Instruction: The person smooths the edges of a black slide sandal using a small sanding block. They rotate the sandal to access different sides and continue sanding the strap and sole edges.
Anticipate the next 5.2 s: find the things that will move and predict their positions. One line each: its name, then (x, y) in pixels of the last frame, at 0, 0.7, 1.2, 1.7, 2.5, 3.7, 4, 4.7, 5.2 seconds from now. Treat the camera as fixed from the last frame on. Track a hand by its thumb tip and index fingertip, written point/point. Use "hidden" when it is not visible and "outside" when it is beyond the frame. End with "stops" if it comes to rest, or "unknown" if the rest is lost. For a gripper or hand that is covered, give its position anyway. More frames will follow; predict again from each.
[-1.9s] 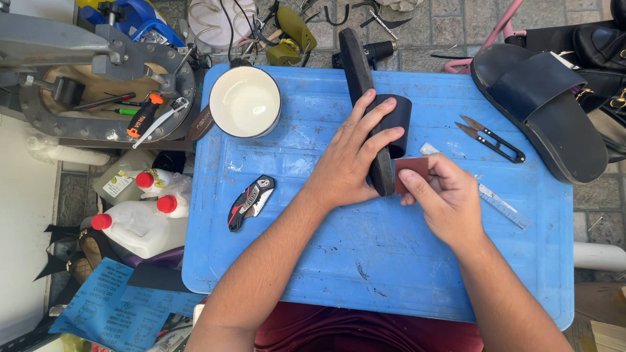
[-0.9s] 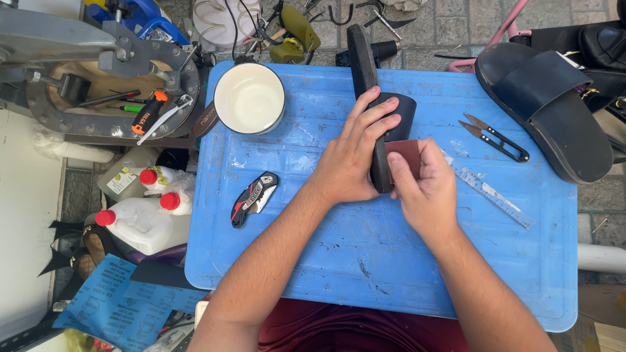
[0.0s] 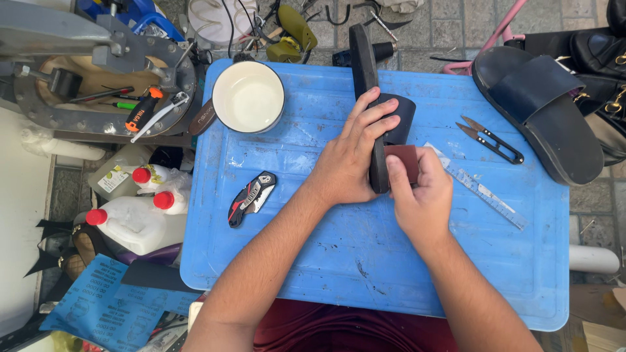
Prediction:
black slide sandal: (377, 110) (375, 110) (379, 113) (378, 111) (377, 111) (385, 114) (384, 117) (370, 127) (366, 126)
small reddish-brown sanding block: (402, 162) (399, 192) (405, 177) (403, 183) (401, 188) (453, 168) (452, 160) (439, 152) (431, 149)
left hand: (390, 168)/(397, 117) (391, 178)/(393, 120) (393, 175)/(398, 119) (391, 174)/(395, 120) (392, 179)/(395, 121) (423, 217)/(413, 110) (407, 179)/(405, 110) (412, 178)/(410, 114) (410, 174)/(409, 113)
right hand: (393, 163)/(394, 161) (389, 191)/(388, 186) (402, 179)/(396, 177) (393, 179)/(394, 177) (390, 186)/(393, 180) (446, 166)/(437, 164) (447, 156)/(437, 158) (422, 157)/(428, 160) (416, 154)/(424, 153)

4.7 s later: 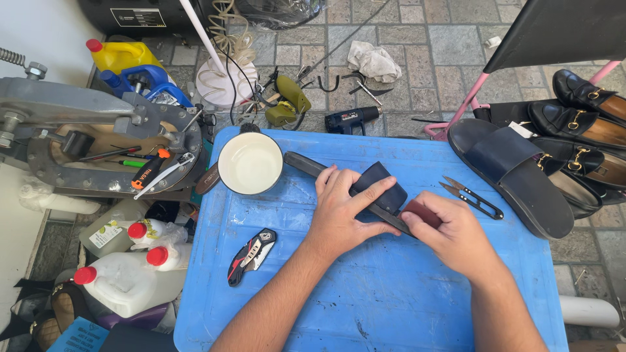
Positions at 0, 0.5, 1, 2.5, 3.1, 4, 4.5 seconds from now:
black slide sandal: (358, 192) (355, 190) (358, 192) (359, 190) (355, 188) (372, 182) (371, 180)
small reddish-brown sanding block: (421, 214) (413, 211) (418, 217) (421, 218) (411, 218) (433, 229) (420, 237)
left hand: (398, 238)/(393, 182) (396, 234)/(391, 180) (395, 237)/(393, 183) (396, 235)/(394, 181) (392, 237)/(392, 180) (398, 184)/(402, 170) (389, 186)/(398, 168)
right hand: (406, 219)/(411, 221) (400, 216)/(407, 215) (405, 224)/(406, 224) (407, 223)/(411, 217) (398, 221)/(402, 217) (425, 233)/(421, 228) (412, 239)/(410, 238)

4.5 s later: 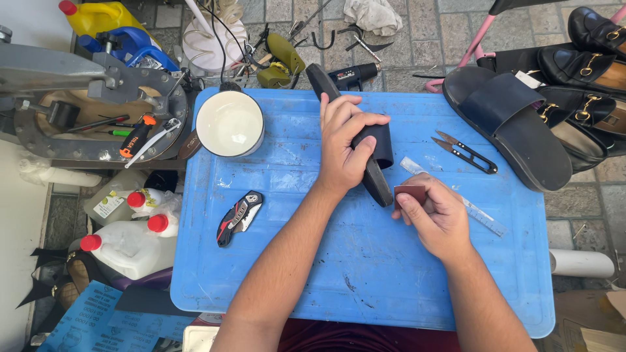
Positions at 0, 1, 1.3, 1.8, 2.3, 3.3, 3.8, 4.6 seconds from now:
black slide sandal: (356, 137) (350, 162) (349, 190) (358, 197) (356, 205) (357, 205) (356, 202) (333, 181)
small reddish-brown sanding block: (410, 195) (451, 169) (445, 170) (433, 176) (426, 175) (422, 166) (421, 167) (431, 178)
left hand: (375, 142)/(384, 122) (376, 194)/(365, 160) (377, 219)/(372, 194) (367, 238)/(357, 160) (370, 241)/(353, 165) (366, 237)/(353, 165) (367, 236)/(353, 166) (349, 226)/(344, 154)
right hand: (401, 197)/(399, 196) (445, 169)/(461, 149) (438, 169)/(447, 155) (428, 173)/(429, 171) (421, 172)/(424, 170) (419, 166)/(425, 167) (420, 167)/(424, 165) (431, 176)/(429, 170)

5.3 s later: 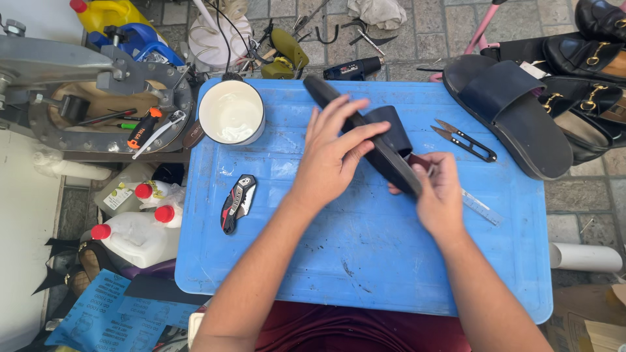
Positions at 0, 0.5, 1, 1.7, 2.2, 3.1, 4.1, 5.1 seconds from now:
small reddish-brown sanding block: (421, 164) (388, 184) (380, 189) (382, 181) (384, 182) (378, 188) (374, 193) (366, 197)
left hand: (372, 147)/(384, 125) (371, 160)/(378, 124) (360, 166)/(370, 129) (360, 163)/(374, 128) (360, 160)/(362, 116) (360, 160)/(363, 117) (358, 160)/(361, 118) (351, 156)/(358, 116)
right hand: (414, 165)/(418, 159) (380, 186)/(379, 177) (379, 191)/(377, 182) (379, 185)/(382, 178) (377, 187)/(374, 184) (369, 191)/(367, 187) (369, 194)/(367, 188) (359, 198)/(360, 190)

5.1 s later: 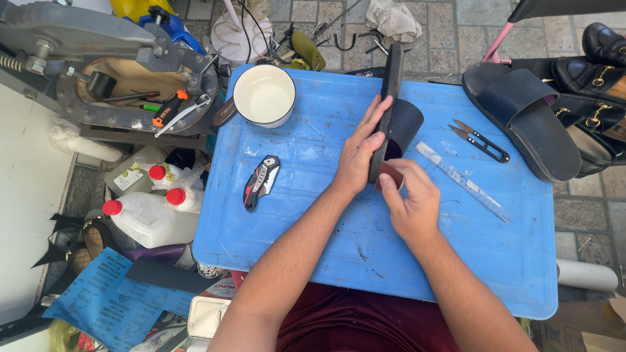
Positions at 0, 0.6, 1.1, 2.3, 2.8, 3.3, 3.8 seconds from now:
black slide sandal: (393, 115) (391, 112) (397, 112) (401, 99) stops
small reddish-brown sanding block: (390, 175) (417, 170) (400, 152) (427, 158) (401, 155) (406, 147) (398, 163)
left hand: (379, 135)/(388, 99) (375, 135)/(386, 98) (380, 137)/(391, 102) (386, 170)/(408, 117) (390, 171)/(396, 108) (392, 145)/(400, 105) (393, 153)/(397, 107)
right hand: (383, 175)/(385, 168) (414, 167)/(406, 169) (394, 150)/(386, 147) (425, 157)/(415, 137) (395, 156)/(394, 156) (398, 148)/(397, 147) (388, 163)/(392, 158)

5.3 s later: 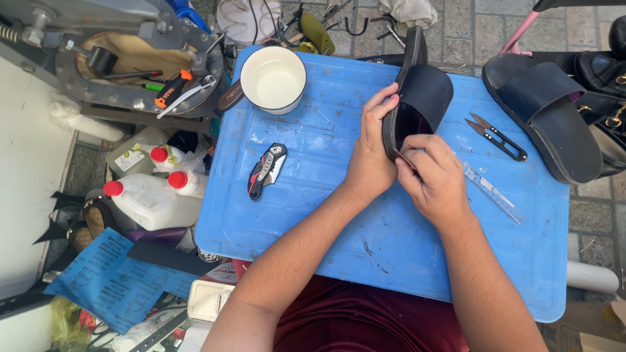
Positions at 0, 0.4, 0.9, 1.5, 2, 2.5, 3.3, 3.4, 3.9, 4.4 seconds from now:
black slide sandal: (417, 96) (407, 100) (404, 112) (383, 127) (382, 129) (380, 129) (378, 135) stops
small reddish-brown sanding block: (405, 159) (446, 143) (450, 159) (439, 163) (435, 149) (435, 151) (450, 164) (447, 152) stops
left hand: (410, 143)/(393, 97) (422, 153)/(373, 103) (417, 184)/(376, 118) (419, 148)/(388, 123) (421, 140)/(391, 126) (421, 137)/(397, 112) (422, 131)/(391, 120) stops
right hand: (395, 161)/(403, 157) (436, 143)/(432, 138) (447, 158)/(441, 161) (441, 158)/(437, 160) (436, 148)/(435, 147) (437, 150)/(437, 148) (450, 160)/(446, 160) (450, 150)/(448, 149) (452, 150)/(453, 153) (451, 152)/(451, 154)

